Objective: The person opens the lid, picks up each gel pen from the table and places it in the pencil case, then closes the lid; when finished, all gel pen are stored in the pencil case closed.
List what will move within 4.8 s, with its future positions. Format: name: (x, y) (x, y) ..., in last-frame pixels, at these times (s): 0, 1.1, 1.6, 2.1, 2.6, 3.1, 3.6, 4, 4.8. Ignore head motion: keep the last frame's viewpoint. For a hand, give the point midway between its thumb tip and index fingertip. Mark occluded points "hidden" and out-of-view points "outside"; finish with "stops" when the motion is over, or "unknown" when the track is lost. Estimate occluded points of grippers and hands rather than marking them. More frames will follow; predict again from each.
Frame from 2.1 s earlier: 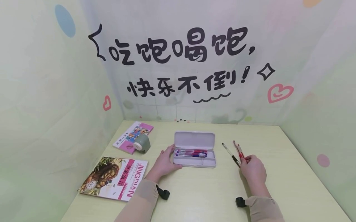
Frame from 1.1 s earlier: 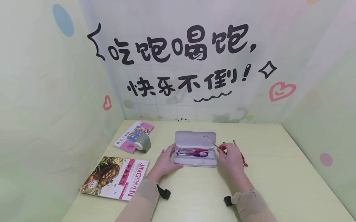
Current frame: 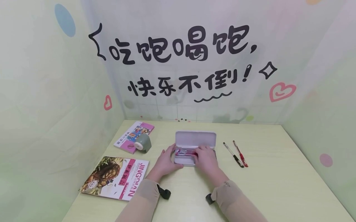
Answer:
red gel pen: (240, 154) (240, 154) (240, 154) (240, 153) (240, 153) (241, 153) (232, 143) (211, 144) (191, 150)
right hand: (193, 156) (219, 145) (237, 149) (245, 154) (244, 158) (244, 158) (236, 148) (217, 148) (198, 152)

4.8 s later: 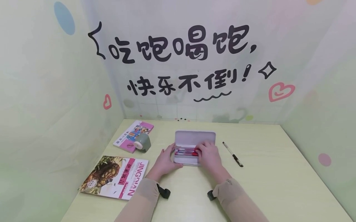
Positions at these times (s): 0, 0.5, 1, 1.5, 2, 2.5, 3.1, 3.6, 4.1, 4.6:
black gel pen: (233, 154) (233, 154) (233, 154) (233, 154) (233, 155) (232, 155) (232, 155) (226, 147) (199, 149) (189, 149)
right hand: (198, 152) (197, 152) (202, 149) (221, 147) (235, 154) (236, 158) (236, 160) (231, 152) (207, 151) (198, 152)

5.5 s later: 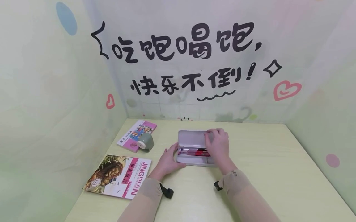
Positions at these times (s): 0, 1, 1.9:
right hand: (207, 134) (214, 136) (214, 160)

